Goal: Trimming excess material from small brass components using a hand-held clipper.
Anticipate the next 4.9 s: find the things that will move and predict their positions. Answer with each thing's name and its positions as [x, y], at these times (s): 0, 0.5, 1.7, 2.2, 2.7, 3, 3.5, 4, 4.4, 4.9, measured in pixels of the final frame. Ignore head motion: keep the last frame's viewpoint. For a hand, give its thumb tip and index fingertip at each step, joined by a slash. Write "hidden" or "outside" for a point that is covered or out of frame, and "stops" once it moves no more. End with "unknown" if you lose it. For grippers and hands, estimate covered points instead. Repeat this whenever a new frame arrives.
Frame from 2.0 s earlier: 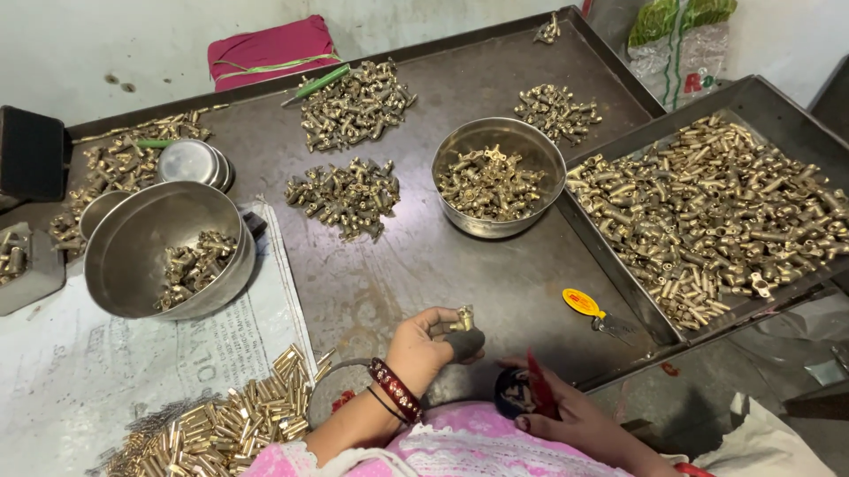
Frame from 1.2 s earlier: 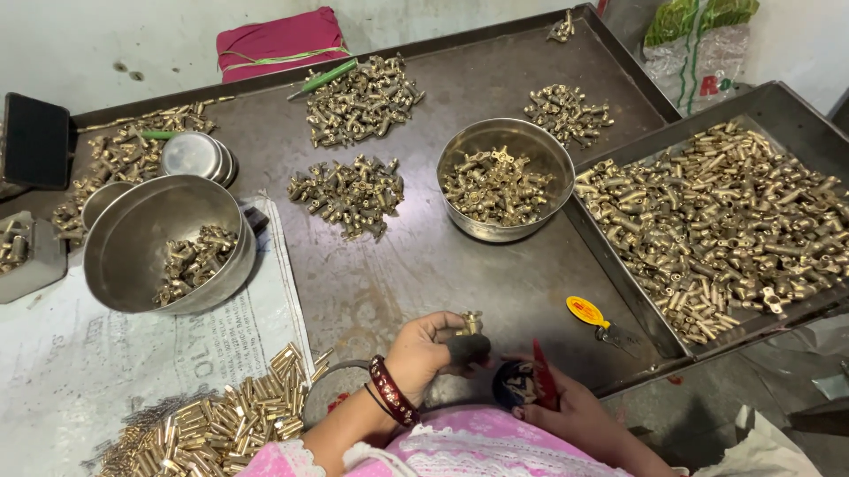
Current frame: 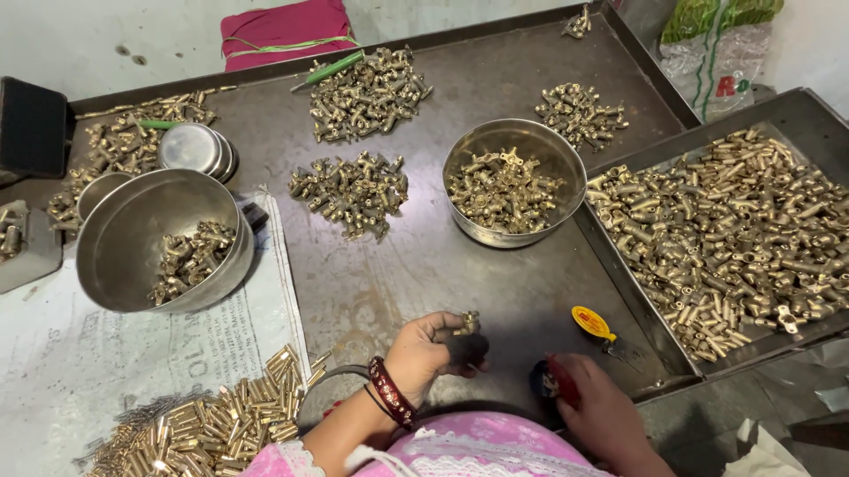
red-handled clipper: [562, 382] [581, 374] [561, 376] [575, 367] [576, 346] [579, 340] [582, 333] [560, 345] [569, 352] [588, 336]
small round dark blue tin: [547, 382] [557, 365] [541, 362] [556, 353] [556, 341] [559, 337] [560, 333] [540, 341] [548, 344] hidden
small brass component: [468, 323] [473, 319] [505, 176] hidden hidden hidden hidden hidden hidden hidden
left hand: [468, 346]/[473, 328] [466, 343]/[475, 328] [484, 196]/[498, 170] [395, 341]/[398, 307] [363, 362]/[357, 335] [362, 364]/[358, 344] [358, 379]/[354, 350] [353, 385]/[353, 348] [356, 378]/[359, 342] [595, 392]/[607, 300]
right hand: [561, 403]/[552, 354] [563, 382]/[571, 344] [560, 348]/[551, 363] [563, 372]/[573, 340] [564, 355]/[580, 331] [565, 350]/[580, 325] [568, 348]/[593, 318] [546, 363]/[569, 331] [551, 351]/[582, 327] [606, 296]/[571, 276]

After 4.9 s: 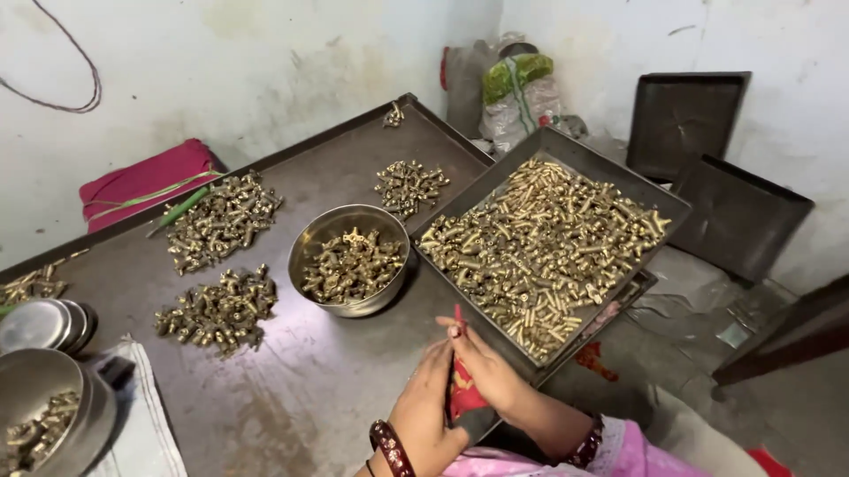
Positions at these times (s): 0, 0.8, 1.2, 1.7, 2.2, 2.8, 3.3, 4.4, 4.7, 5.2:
red-handled clipper: [462, 371] [531, 258] [566, 324] [547, 397] [563, 395] [582, 376] [464, 397] [422, 413] [409, 402] [505, 375]
smaller steel bowl of brass parts: [350, 261] [350, 261] [350, 261] [357, 252] [363, 230] stops
small brass component: hidden hidden hidden hidden hidden [353, 340] [307, 420] [363, 385] [382, 395] hidden
left hand: [465, 420]/[449, 336] [532, 339]/[515, 263] [422, 352]/[436, 331] [353, 298]/[345, 291] [512, 293]/[518, 266] [357, 352]/[345, 330] outside/[296, 413] [353, 330]/[372, 310] [364, 379]/[374, 355] [371, 406]/[364, 375]
right hand: [460, 332]/[437, 323] [525, 262]/[509, 236] [564, 337]/[556, 321] [543, 416]/[535, 394] [561, 418]/[560, 393] [585, 395]/[576, 371] [468, 425]/[452, 396] [409, 450]/[396, 437] [407, 429]/[405, 418] [507, 403]/[497, 390]

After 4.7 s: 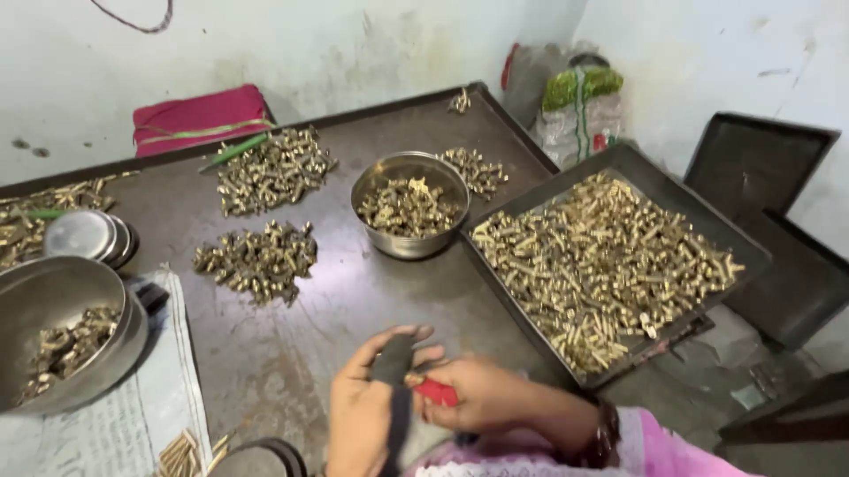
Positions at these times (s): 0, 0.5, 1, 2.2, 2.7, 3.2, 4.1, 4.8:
red-handled clipper: [435, 392] [535, 383] [571, 360] [449, 394] [440, 434] [529, 389] [555, 357] [422, 385]
small brass component: [413, 379] hidden hidden hidden [428, 336] stops
small brass component: hidden hidden hidden [426, 376] [369, 419] hidden hidden hidden
small brass component: hidden hidden hidden hidden hidden hidden [505, 339] [408, 357]
left hand: [400, 358]/[412, 336] [387, 389]/[384, 356] [490, 270]/[487, 265] [405, 332]/[422, 311] [378, 417]/[366, 383] [432, 362]/[435, 323] [498, 356]/[531, 327] [388, 312]/[401, 292]
right hand: [430, 418]/[428, 407] [535, 412]/[523, 396] [561, 377]/[554, 360] [452, 398]/[451, 381] [451, 472]/[440, 466] [529, 417]/[516, 401] [552, 385]/[536, 360] [411, 408]/[419, 404]

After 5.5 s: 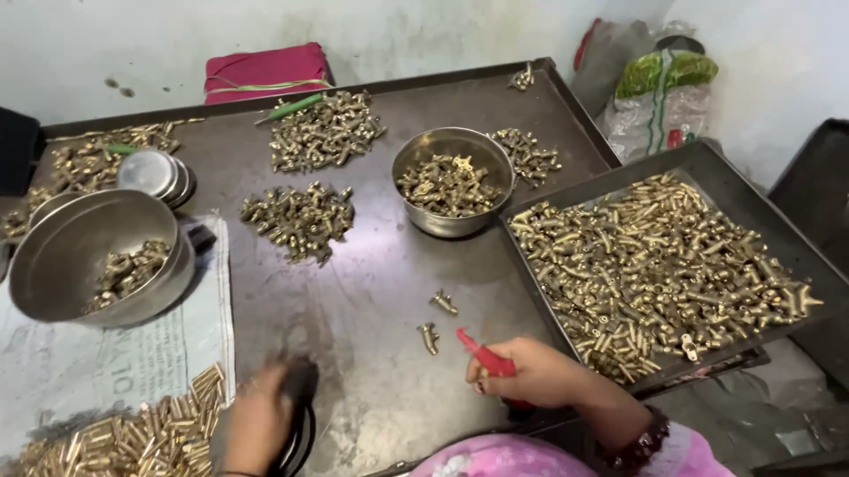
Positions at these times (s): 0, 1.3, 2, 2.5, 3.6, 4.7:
red-handled clipper: [491, 359] [545, 339] [466, 395] [488, 364] [600, 337] [442, 400]
small brass component: hidden [493, 305] [435, 357] hidden hidden hidden
small brass component: hidden hidden hidden hidden [579, 276] [416, 392]
left hand: [276, 376]/[281, 348] [541, 318]/[559, 291] [427, 286]/[456, 282] [291, 360]/[291, 326] [554, 278]/[564, 268] [411, 381]/[421, 364]
right hand: [482, 390]/[476, 386] [539, 359]/[540, 341] [456, 436]/[436, 446] [482, 396]/[474, 387] [587, 357]/[578, 347] [430, 405]/[442, 391]

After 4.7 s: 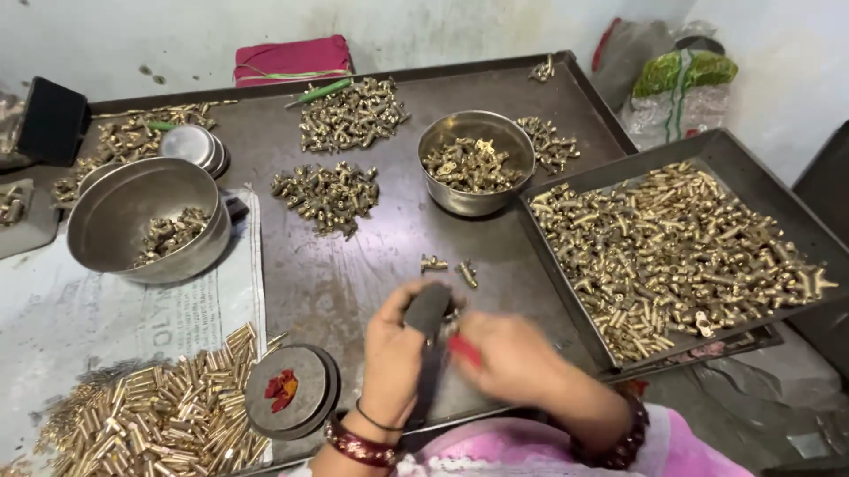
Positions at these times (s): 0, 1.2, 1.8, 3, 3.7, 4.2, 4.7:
red-handled clipper: [464, 351] [620, 315] [637, 320] [497, 374] [493, 361] [552, 356] [598, 325]
small brass component: [448, 322] [418, 282] stops
small brass component: hidden hidden [573, 275] [473, 340] [339, 319] hidden hidden
left hand: [443, 315]/[452, 302] [553, 273]/[552, 262] [574, 279]/[580, 266] [492, 272]/[531, 270] [338, 320]/[345, 289] [471, 293]/[483, 262] [572, 264]/[574, 256]
right hand: [453, 355]/[464, 344] [610, 329]/[606, 318] [621, 337]/[617, 324] [484, 402]/[483, 396] [490, 389]/[485, 382] [549, 379]/[540, 360] [582, 341]/[577, 338]

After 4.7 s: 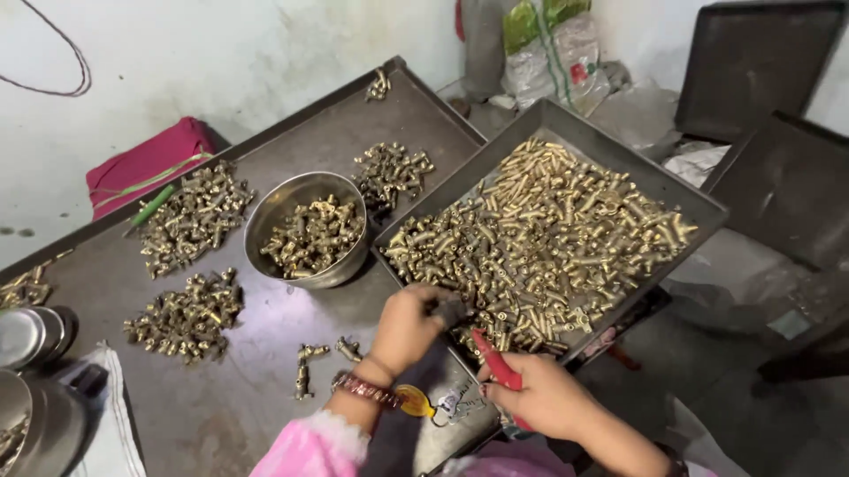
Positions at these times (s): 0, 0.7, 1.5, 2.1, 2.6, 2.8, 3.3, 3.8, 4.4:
red-handled clipper: [499, 366] [429, 422] outside [415, 441] [510, 401] [537, 387] [513, 366] [472, 422] [386, 461]
small brass component: [448, 309] [346, 416] outside hidden hidden hidden hidden hidden hidden
small brass component: hidden hidden hidden hidden hidden hidden hidden [431, 401] [335, 466]
left hand: [452, 313]/[453, 302] outside/[360, 456] [285, 437]/[321, 429] outside [485, 305]/[478, 286] [473, 296]/[473, 284] [466, 306]/[464, 292] [403, 389]/[410, 363] [298, 398]/[329, 378]
right hand: [486, 393]/[485, 387] [404, 443]/[400, 433] outside outside/[410, 462] [499, 433]/[495, 409] [524, 414]/[518, 395] [497, 392]/[494, 370] [454, 452]/[447, 432] outside/[399, 459]

